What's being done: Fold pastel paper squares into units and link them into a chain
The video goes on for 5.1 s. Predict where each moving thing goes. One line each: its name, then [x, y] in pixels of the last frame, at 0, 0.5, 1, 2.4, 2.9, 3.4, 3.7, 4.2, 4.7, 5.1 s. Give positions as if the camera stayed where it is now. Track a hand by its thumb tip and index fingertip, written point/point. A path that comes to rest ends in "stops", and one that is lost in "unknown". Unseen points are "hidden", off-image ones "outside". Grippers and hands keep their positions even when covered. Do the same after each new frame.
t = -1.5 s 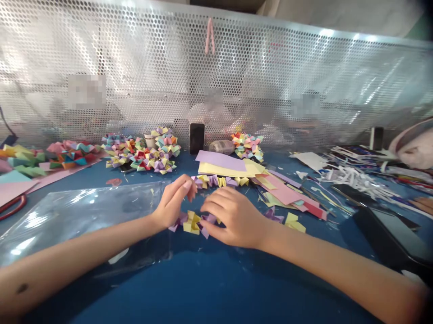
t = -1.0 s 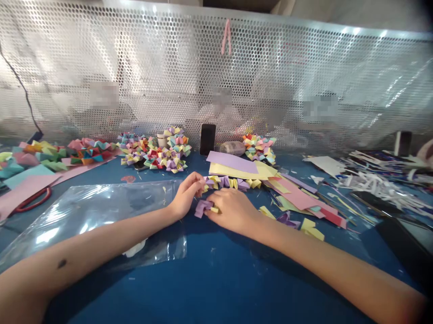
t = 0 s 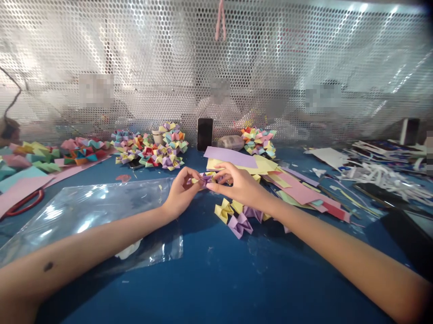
purple folded paper unit: [206, 180] [208, 182] [210, 188] [199, 185] stops
yellow folded paper unit: [224, 212] [224, 212] [224, 212] [211, 186] [215, 182] [216, 185] [215, 193] [215, 184] [213, 187] [211, 188]
left hand: [206, 182]/[199, 182] [211, 190]/[204, 187] [210, 187]/[207, 180] [202, 186]/[203, 183] [209, 185]/[208, 185] [209, 183]/[208, 183] [208, 181]/[206, 182] [212, 188]/[207, 184] [210, 188]/[212, 183] [212, 194]/[213, 185]
right hand: [210, 187]/[212, 169] [212, 184]/[210, 178] [219, 187]/[208, 181] [218, 188]/[212, 184] [219, 186]/[218, 180] [220, 185]/[215, 185] [218, 192]/[214, 193] [221, 183]/[214, 184] [219, 185]/[211, 186] [217, 187]/[212, 187]

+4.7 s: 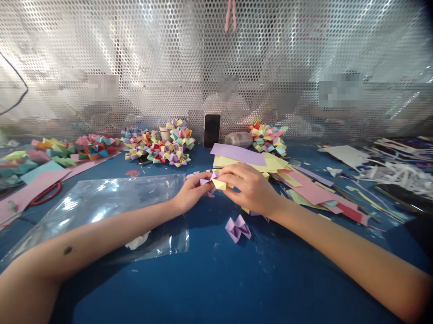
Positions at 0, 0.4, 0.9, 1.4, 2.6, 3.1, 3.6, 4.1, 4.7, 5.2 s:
yellow folded paper unit: [220, 184] [217, 185] [221, 185] [219, 191] [215, 189] [218, 189] [218, 190] [215, 190] [216, 192] [213, 195]
left hand: [217, 185]/[218, 180] [218, 191]/[220, 182] [217, 179]/[219, 177] [215, 183]/[216, 174] [215, 177]/[219, 174] [216, 186]/[218, 177] [216, 189]/[220, 177] [210, 191]/[221, 181] [217, 185]/[223, 178] [218, 185]/[223, 181]
right hand: [226, 182]/[218, 183] [224, 184]/[219, 184] [228, 182]/[221, 183] [226, 190]/[218, 190] [223, 185]/[220, 184] [222, 186]/[222, 188] [221, 190]/[222, 187] [221, 194]/[220, 191] [222, 197]/[221, 196] [220, 199]/[218, 197]

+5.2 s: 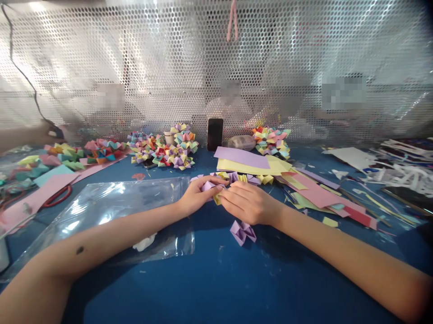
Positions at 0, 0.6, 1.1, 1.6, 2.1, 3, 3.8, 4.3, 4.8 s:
purple folded paper unit: [209, 188] [211, 187] [214, 191] [210, 187] [214, 195] [217, 205] [224, 191] [224, 190] [224, 187]
yellow folded paper unit: [218, 198] [223, 192] [227, 193] [222, 186] [219, 179] [210, 183] [219, 175] [223, 173] [221, 172]
left hand: [222, 188]/[227, 184] [223, 192]/[219, 182] [226, 195]/[221, 185] [221, 186]/[219, 177] [219, 185]/[210, 179] [223, 192]/[217, 180] [211, 181]/[208, 173] [218, 187]/[217, 174] [217, 185]/[217, 175]
right hand: [224, 201]/[223, 200] [228, 186]/[225, 185] [232, 183]/[228, 185] [228, 183]/[225, 177] [222, 190]/[227, 186] [226, 190]/[220, 188] [231, 178]/[226, 174] [231, 182]/[226, 174] [230, 181]/[223, 174]

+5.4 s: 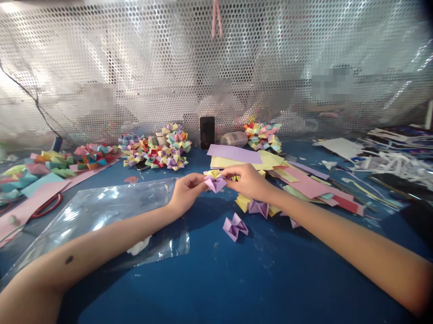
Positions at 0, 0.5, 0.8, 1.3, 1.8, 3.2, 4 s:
purple folded paper unit: [216, 184] [216, 187] [216, 184] [219, 177] [204, 188] [213, 213] [213, 216]
yellow folded paper unit: [214, 175] [214, 176] [216, 172] [224, 168] [215, 183] [227, 216] [228, 219]
purple folded paper unit: [235, 228] [235, 228] [235, 228] [235, 228] [235, 228] [254, 210] [242, 224]
left hand: [211, 183]/[209, 182] [213, 185]/[211, 184] [213, 182]/[209, 181] [215, 184]/[209, 177] [217, 189]/[214, 176] [225, 226]/[231, 210] [223, 227]/[231, 211]
right hand: [219, 182]/[216, 182] [224, 183]/[220, 187] [224, 183]/[226, 187] [228, 177]/[235, 186] [220, 192]/[226, 197] [255, 215]/[255, 202] [247, 228]/[240, 222]

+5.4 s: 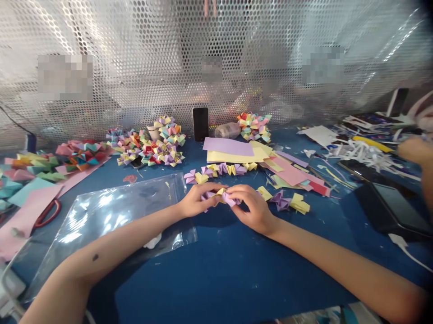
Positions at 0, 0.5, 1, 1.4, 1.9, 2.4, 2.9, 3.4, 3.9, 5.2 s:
purple folded paper unit: [208, 195] [209, 193] [209, 194] [209, 194] [210, 197] [210, 199] [213, 199] [212, 196] [211, 197] [213, 213]
purple folded paper unit: [231, 200] [224, 203] [225, 203] [221, 202] [222, 204] [226, 204] [232, 202] [229, 201] [227, 205] [225, 184]
left hand: [221, 199]/[227, 190] [220, 194]/[221, 193] [221, 195]/[221, 192] [221, 195]/[223, 192] [222, 197]/[223, 194] [223, 202]/[227, 195] [223, 206]/[228, 190] [218, 197]/[227, 188] [220, 197]/[227, 190] [218, 190]/[216, 184]
right hand: [233, 202]/[228, 199] [231, 208]/[222, 205] [230, 204]/[226, 201] [228, 205]/[222, 197] [230, 206]/[228, 206] [233, 201]/[233, 203] [233, 198]/[235, 199] [230, 203]/[227, 197] [228, 208]/[228, 199] [233, 201]/[234, 193]

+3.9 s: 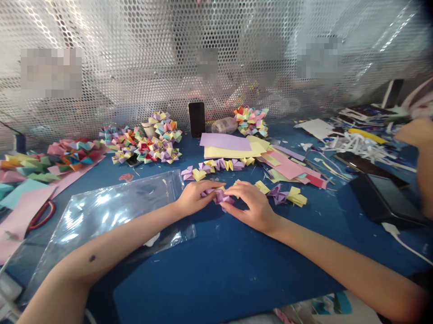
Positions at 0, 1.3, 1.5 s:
purple folded paper unit: [209, 193] [211, 209] [212, 212]
yellow folded paper unit: [219, 191] [215, 197] [218, 200]
purple folded paper unit: [225, 200] [223, 180] [222, 184]
left hand: [218, 192]/[224, 185] [216, 185]/[214, 180] [218, 193]/[214, 181]
right hand: [226, 203]/[226, 194] [231, 196]/[232, 188] [231, 197]/[227, 190]

